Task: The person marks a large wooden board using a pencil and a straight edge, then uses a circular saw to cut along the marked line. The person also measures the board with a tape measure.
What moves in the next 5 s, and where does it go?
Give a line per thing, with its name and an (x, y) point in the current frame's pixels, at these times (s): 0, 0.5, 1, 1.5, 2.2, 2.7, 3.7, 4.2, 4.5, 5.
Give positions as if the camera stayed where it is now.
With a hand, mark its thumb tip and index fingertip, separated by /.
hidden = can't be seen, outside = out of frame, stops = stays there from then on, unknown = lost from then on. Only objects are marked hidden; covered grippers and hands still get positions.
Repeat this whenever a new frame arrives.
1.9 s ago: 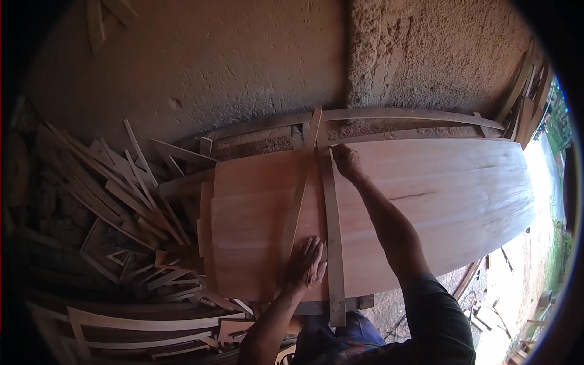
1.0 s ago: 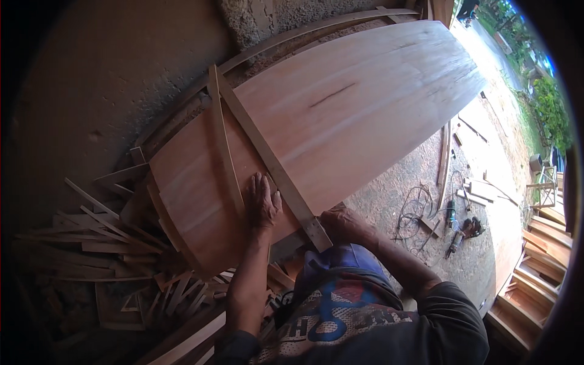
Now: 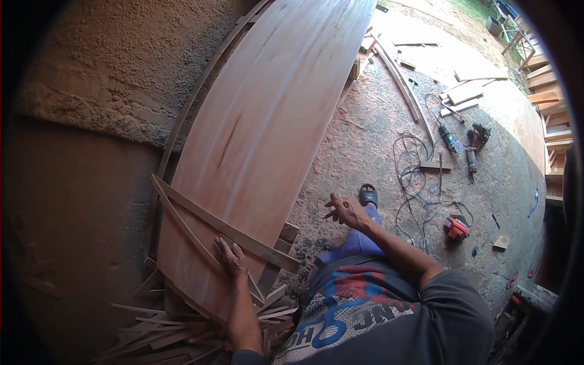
large triangular wooden straight edge: (228, 231) (242, 187) (257, 158) (265, 141) hidden hidden (281, 109) (286, 103) stops
green pencil: (336, 211) (383, 118) (383, 84) (344, 86) (337, 90) (337, 91) (359, 115) stops
left hand: (234, 244)/(219, 238) (249, 201)/(232, 195) (264, 171)/(245, 165) (273, 155)/(254, 149) unknown
right hand: (332, 194)/(328, 209) (379, 108)/(375, 119) (375, 75)/(368, 83) (335, 95)/(333, 98) (334, 105)/(334, 102) (335, 105)/(333, 102) (349, 112)/(353, 124) (351, 120)/(358, 124) stops

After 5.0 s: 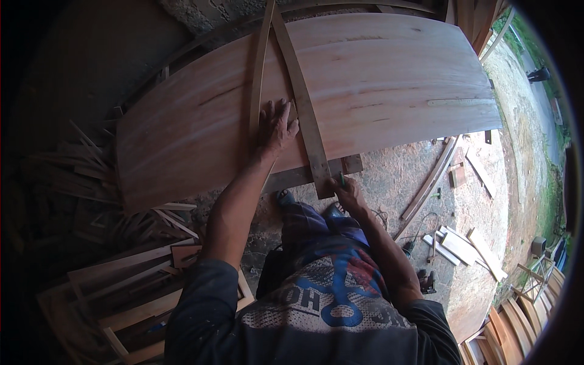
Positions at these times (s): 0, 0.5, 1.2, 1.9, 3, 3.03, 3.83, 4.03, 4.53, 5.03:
large triangular wooden straight edge: (304, 108) (304, 91) (301, 90) (316, 119) (240, 137) (240, 137) (240, 137) (239, 137) (242, 138) (252, 120)
green pencil: (342, 181) (351, 169) (343, 172) (355, 201) (298, 158) (298, 158) (297, 159) (295, 160) (293, 208) (285, 194)
left hand: (296, 121)/(286, 101) (300, 118)/(290, 101) (298, 116)/(290, 100) (225, 166)/(217, 153) (239, 158)/(230, 139) (239, 158)/(230, 139) (239, 158)/(230, 139) (238, 159)/(229, 139) (240, 160)/(228, 140) (248, 135)/(240, 115)
right hand: (331, 180)/(334, 188) (338, 175)/(338, 181) (333, 177)/(334, 181) (344, 203)/(344, 209) (281, 165)/(282, 164) (282, 165)/(282, 164) (281, 166)/(281, 165) (281, 165)/(281, 165) (284, 202)/(289, 209) (273, 192)/(274, 201)

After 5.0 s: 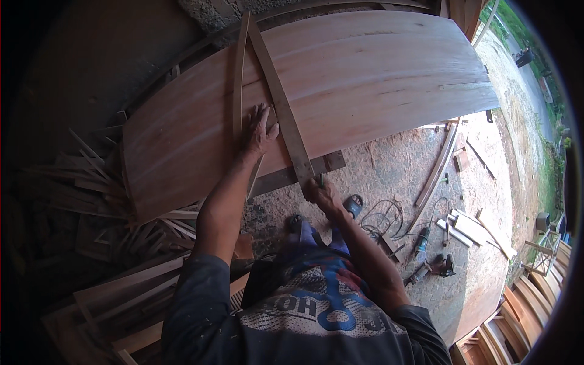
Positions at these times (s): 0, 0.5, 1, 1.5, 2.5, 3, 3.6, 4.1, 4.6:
large triangular wooden straight edge: (283, 109) (282, 109) (282, 109) (283, 108) (281, 98) (280, 96) (280, 105) (279, 107) (275, 107)
green pencil: (321, 182) (323, 181) (322, 181) (324, 180) (270, 37) (269, 38) (313, 155) (314, 163) (351, 200)
right hand: (310, 180)/(310, 190) (310, 180)/(310, 190) (310, 181)/(308, 190) (311, 182)/(309, 189) (268, 36)/(273, 38) (264, 40)/(267, 40) (311, 162)/(315, 162) (314, 170)/(318, 170) (350, 199)/(348, 201)

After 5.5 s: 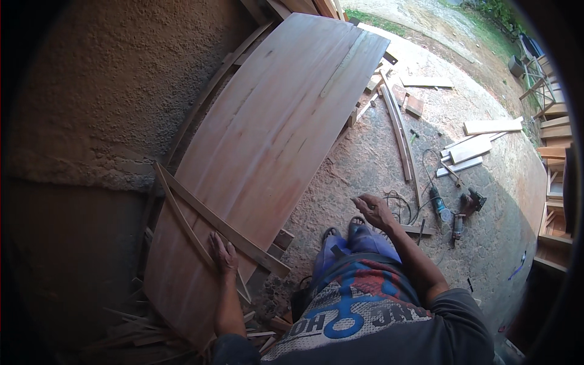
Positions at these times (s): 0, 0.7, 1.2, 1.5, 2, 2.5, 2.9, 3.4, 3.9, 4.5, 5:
large triangular wooden straight edge: (222, 227) (260, 164) (280, 132) (283, 130) (283, 132) (284, 132) (285, 129) (286, 124) (295, 114) stops
green pencil: (364, 203) (369, 104) (353, 110) (354, 110) (352, 110) (352, 110) (352, 110) (373, 105) (370, 117) stops
left hand: (230, 243)/(214, 233) (266, 180)/(249, 170) (288, 148)/(269, 137) stops
right hand: (355, 201)/(359, 204) (357, 105)/(354, 107) (346, 121)/(345, 121) (348, 123)/(345, 123) (347, 123)/(345, 123) (347, 122)/(345, 123) (346, 122)/(345, 122) (358, 100)/(359, 114) (364, 117)/(369, 126) stops

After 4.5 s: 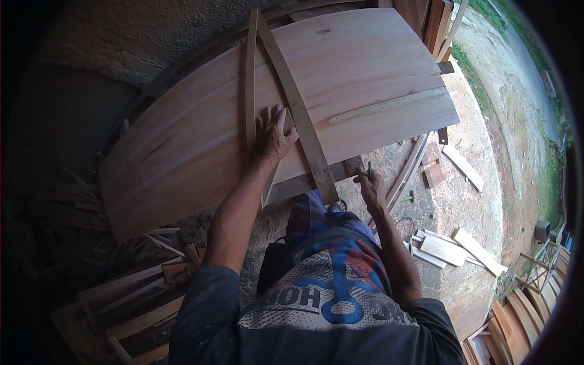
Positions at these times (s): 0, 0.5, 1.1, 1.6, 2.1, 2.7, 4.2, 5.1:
large triangular wooden straight edge: (300, 113) (299, 112) (295, 105) (294, 97) (297, 108) (293, 110) (346, 98) (344, 96)
green pencil: (369, 171) (371, 171) (312, 64) (278, 33) (303, 91) (333, 169) (446, 124) (445, 123)
left hand: (293, 130)/(282, 108) (293, 131)/(282, 108) (294, 135)/(283, 112) (297, 140)/(288, 113) (295, 137)/(285, 112) (289, 132)/(280, 109) (339, 112)/(332, 87) (338, 112)/(331, 87)
right hand: (360, 168)/(359, 177) (361, 169)/(360, 180) (307, 57)/(307, 66) (277, 34)/(280, 35) (304, 92)/(308, 92) (335, 171)/(338, 171) (436, 129)/(434, 130) (435, 128)/(434, 131)

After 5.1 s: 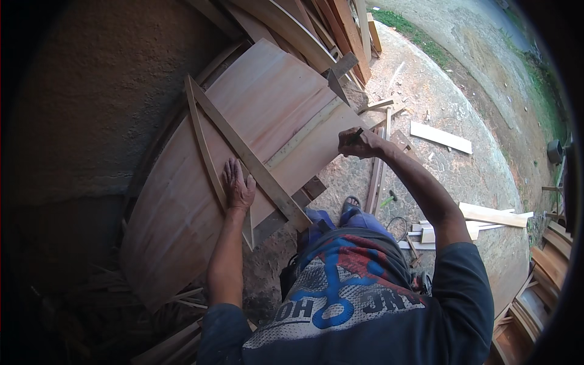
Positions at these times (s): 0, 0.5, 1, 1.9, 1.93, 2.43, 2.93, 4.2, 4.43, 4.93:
large triangular wooden straight edge: (250, 160) (250, 160) (250, 159) (291, 123) (292, 123) (294, 122) (295, 124) (294, 118) (288, 112) (285, 109)
green pencil: (354, 137) (355, 136) (360, 132) (359, 180) (360, 181) (362, 179) (362, 181) (333, 94) (277, 62) (247, 63)
left hand: (250, 177)/(236, 159) (251, 178)/(236, 159) (251, 177)/(236, 159) (292, 138)/(276, 120) (292, 138)/(275, 120) (293, 139)/(276, 122) (293, 140)/(276, 122) (296, 143)/(280, 122) (299, 144)/(282, 122) (301, 146)/(284, 122)
right hand: (341, 150)/(344, 151) (341, 149)/(345, 151) (342, 139)/(346, 146) (349, 178)/(351, 183) (350, 178)/(351, 184) (351, 177)/(352, 185) (351, 178)/(352, 187) (319, 96)/(322, 101) (268, 62)/(271, 62) (246, 64)/(248, 62)

